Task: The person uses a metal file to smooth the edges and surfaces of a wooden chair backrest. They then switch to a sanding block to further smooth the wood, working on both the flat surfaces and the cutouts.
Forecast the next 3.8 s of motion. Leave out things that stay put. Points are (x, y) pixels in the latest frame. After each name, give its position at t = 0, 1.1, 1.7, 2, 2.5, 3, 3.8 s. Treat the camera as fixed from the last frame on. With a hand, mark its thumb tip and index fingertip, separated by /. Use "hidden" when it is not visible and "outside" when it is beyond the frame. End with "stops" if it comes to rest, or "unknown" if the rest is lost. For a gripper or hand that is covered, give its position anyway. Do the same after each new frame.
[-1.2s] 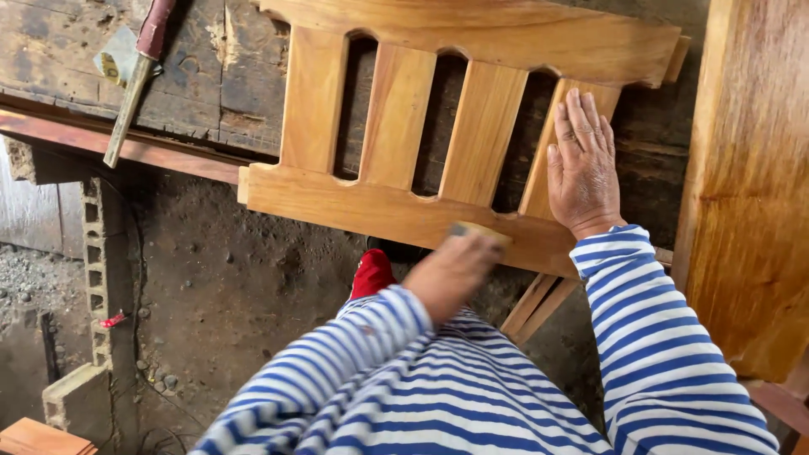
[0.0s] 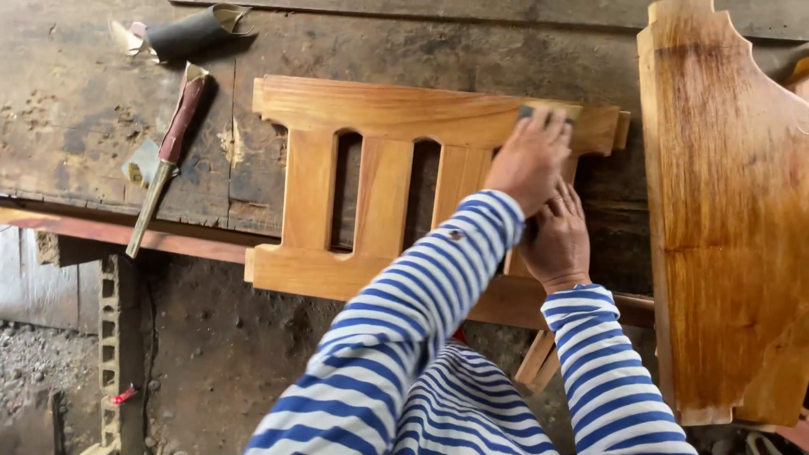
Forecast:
slatted wooden chair backrest: (436, 196) (425, 196) (424, 196) (426, 199) (413, 223) (413, 257) (411, 268)
gray and yellow sanding block: (550, 115) (564, 114) (220, 130) (213, 143) stops
left hand: (557, 150)/(561, 128) (560, 145)/(574, 125) (250, 154)/(206, 117) (279, 210)/(225, 169) (249, 282)/(242, 279) (308, 286)/(324, 286) (304, 282)/(321, 283)
right hand: (520, 215)/(527, 183) (534, 207)/(540, 173) (523, 206)/(570, 174) (508, 214)/(564, 182) (506, 247)/(562, 229) (484, 314)/(540, 308) (534, 321)/(542, 313)

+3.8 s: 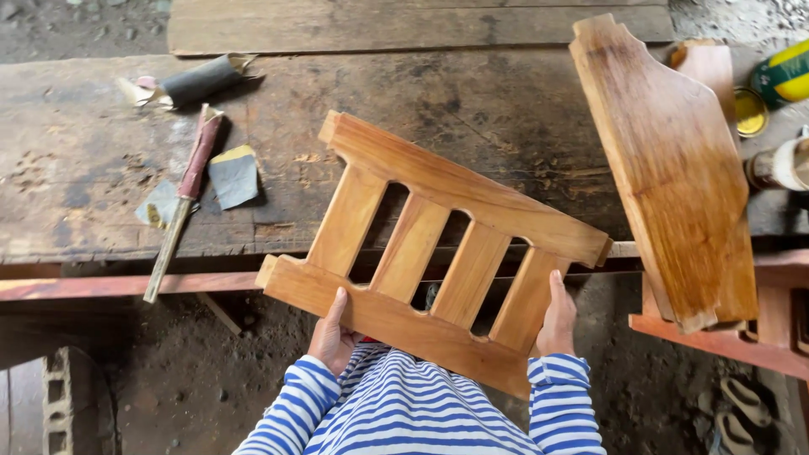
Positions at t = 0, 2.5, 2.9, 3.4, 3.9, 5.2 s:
slatted wooden chair backrest: (437, 258) (158, 284) outside outside outside outside
left hand: (343, 291)/(353, 294) (161, 412)/(128, 386) (43, 453)/outside outside outside (4, 291)/outside
right hand: (554, 276)/(554, 273) outside outside outside outside outside

